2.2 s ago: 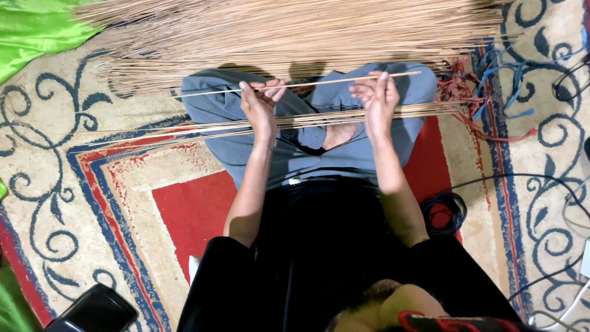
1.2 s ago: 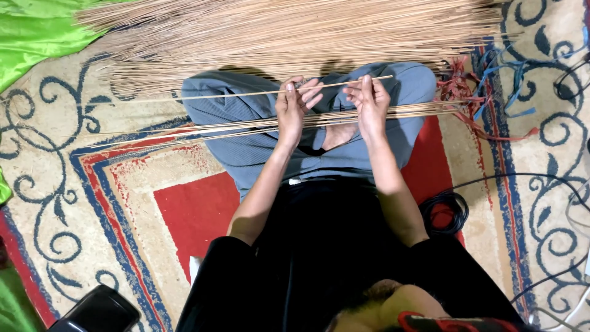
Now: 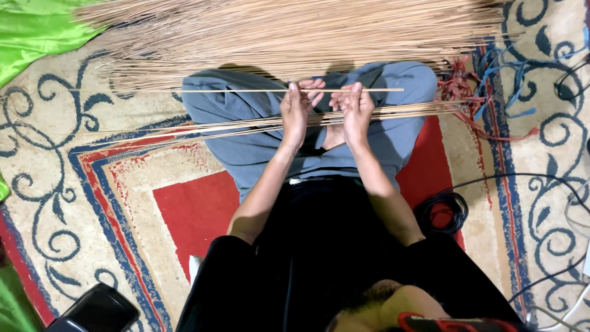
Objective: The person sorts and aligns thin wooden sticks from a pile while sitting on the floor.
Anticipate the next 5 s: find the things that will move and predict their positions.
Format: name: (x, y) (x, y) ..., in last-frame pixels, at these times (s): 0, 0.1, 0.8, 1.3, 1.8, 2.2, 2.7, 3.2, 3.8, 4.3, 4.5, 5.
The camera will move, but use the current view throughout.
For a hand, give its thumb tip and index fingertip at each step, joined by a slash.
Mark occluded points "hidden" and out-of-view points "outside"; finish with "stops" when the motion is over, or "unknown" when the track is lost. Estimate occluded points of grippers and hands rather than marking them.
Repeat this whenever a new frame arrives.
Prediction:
thin wooden stick: (275, 90) (288, 90) (301, 91) (314, 92) (314, 102) (315, 99) (312, 121) hidden hidden hidden hidden hidden
small bundle of thin wooden sticks: (277, 123) (277, 123) (277, 123) (277, 123) (277, 123) (277, 123) (277, 123) (281, 75) (280, 53) (275, 55) (269, 62) (238, 47)
left hand: (289, 84)/(310, 84) (268, 86)/(292, 83) (242, 87)/(263, 90) (241, 92)/(265, 93) (234, 93)/(257, 98) (228, 98)/(250, 101) (259, 126)/(261, 129) (264, 116)/(266, 128) (299, 125)/(299, 105) (290, 114)/(283, 115) (303, 115)/(296, 115) (281, 113)/(261, 113)
right hand: (360, 84)/(345, 88) (374, 81)/(357, 84) (400, 74)/(381, 79) (374, 82)/(361, 85) (383, 80)/(370, 88) (387, 86)/(375, 93) (377, 112)/(372, 119) (373, 106)/(368, 118) (337, 118)/(343, 95) (347, 110)/(350, 99) (336, 116)/(339, 106) (379, 98)/(380, 85)

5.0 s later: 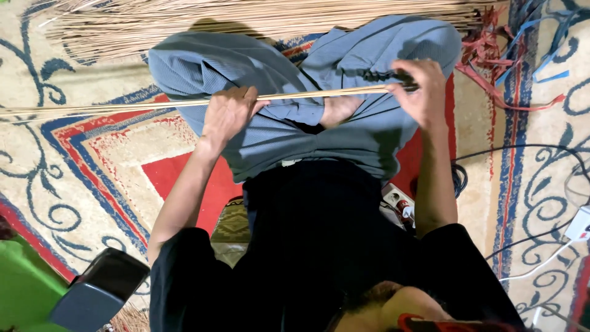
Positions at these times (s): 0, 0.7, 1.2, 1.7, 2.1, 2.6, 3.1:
small bundle of thin wooden sticks: (195, 102) (207, 107) (206, 112) (214, 114) (229, 125) (233, 146) (230, 148)
left hand: (270, 103)/(246, 103) (272, 106)/(252, 104) (270, 104)/(259, 105) (287, 109)/(281, 108) (266, 131)/(259, 122) (266, 147)/(271, 134) (277, 156)/(275, 135)
right hand: (387, 82)/(390, 67) (428, 74)/(379, 57) (430, 69)/(378, 48) (327, 111)/(328, 94) (359, 120)/(362, 110) (363, 140)/(362, 131) (358, 146)/(359, 131)

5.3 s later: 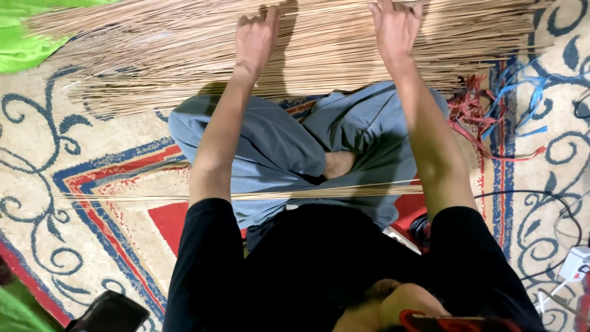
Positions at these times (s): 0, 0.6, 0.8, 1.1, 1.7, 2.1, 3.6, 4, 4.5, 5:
thin wooden stick: hidden (290, 86) (293, 109) (262, 118) (207, 147) (189, 155) (177, 151) (177, 147) (203, 163) (207, 151)
left hand: (271, 20)/(272, 11) (248, 95)/(235, 103) (273, 111)/(266, 105) (231, 121)/(233, 111) (287, 138)/(299, 129) (292, 144)/(306, 137) (283, 147)/(302, 157) (282, 144)/(301, 155) (261, 150)/(286, 144) (247, 147)/(269, 153)
right hand: outside (361, 80)/(380, 73) (334, 106)/(342, 102) (410, 109)/(403, 107) (380, 135)/(373, 127) (368, 145)/(356, 140) (386, 153)/(357, 151) (383, 149)/(356, 148) (381, 144)/(359, 141) (395, 145)/(371, 144)

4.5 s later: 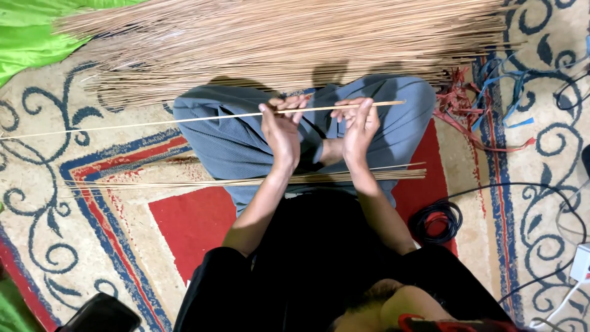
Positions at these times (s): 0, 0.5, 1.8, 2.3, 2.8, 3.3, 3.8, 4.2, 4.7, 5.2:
thin wooden stick: (205, 118) (209, 104) (231, 107) (239, 103) (267, 109) (267, 106) (278, 108) (287, 107) (295, 104) (303, 111)
left hand: (259, 108)/(283, 104) (247, 104)/(267, 111) (239, 104)/(260, 108) (249, 101)/(269, 106) (252, 105)/(275, 106) (253, 101)/(276, 105) (265, 104)/(287, 101) (232, 106)/(253, 106) (240, 103)/(259, 104) (224, 104)/(248, 106)
right hand: (372, 102)/(352, 103) (384, 100)/(362, 103) (367, 100)/(345, 101) (373, 96)/(353, 99) (361, 98)/(339, 100) (362, 94)/(341, 101) (352, 98)/(331, 101) (364, 93)/(342, 98) (371, 91)/(349, 97) (368, 96)/(346, 103)

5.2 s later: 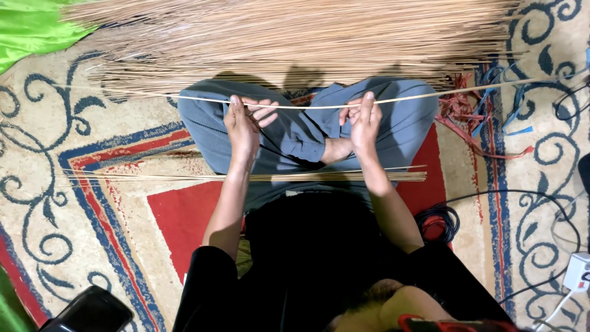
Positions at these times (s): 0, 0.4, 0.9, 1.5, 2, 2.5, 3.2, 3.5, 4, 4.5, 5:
thin wooden stick: (309, 108) (319, 102) (321, 98) (304, 97) (292, 97) (279, 101) (261, 112) (265, 113) (236, 115) (215, 112) (233, 116)
left hand: (231, 98)/(254, 101) (232, 94)/(255, 97) (197, 96)/(223, 98) (202, 97)/(223, 92) (199, 100)/(218, 96) (201, 95)/(220, 94) (233, 109)/(234, 98) (227, 109)/(228, 98) (288, 111)/(287, 99) (275, 108)/(273, 95) (271, 113)/(272, 101)
right hand: (374, 95)/(352, 102) (374, 90)/(351, 99) (406, 85)/(380, 94) (392, 91)/(368, 95) (384, 87)/(366, 89) (390, 88)/(368, 94) (398, 106)/(390, 104) (402, 105)/(395, 101) (375, 106)/(366, 100) (410, 105)/(399, 96) (385, 108)/(379, 105)

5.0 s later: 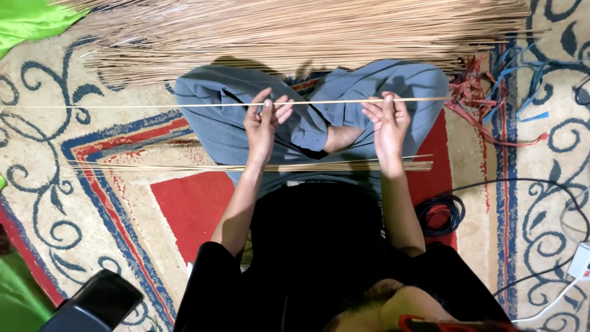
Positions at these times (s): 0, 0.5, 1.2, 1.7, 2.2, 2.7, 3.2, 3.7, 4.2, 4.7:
thin wooden stick: (232, 104) (235, 106) (248, 114) (253, 113) (254, 107) stops
thin wooden stick: hidden hidden hidden hidden hidden hidden hidden (321, 4) (311, 73) (289, 94)
left hand: (269, 103)/(270, 90) (269, 105)/(272, 95) (278, 110)/(284, 105) (282, 102)/(287, 110) (272, 10)/(276, 2) (271, 10)/outside outside (267, 5)/(250, 9) (235, 72)/(238, 55) (274, 91)/(286, 80)
right hand: (389, 98)/(383, 93) (377, 103)/(382, 96) (364, 108)/(364, 103) (361, 101)/(356, 104) (360, 3)/outside outside outside (382, 3)/(403, 17) (408, 64)/(423, 63) (374, 86)/(367, 82)

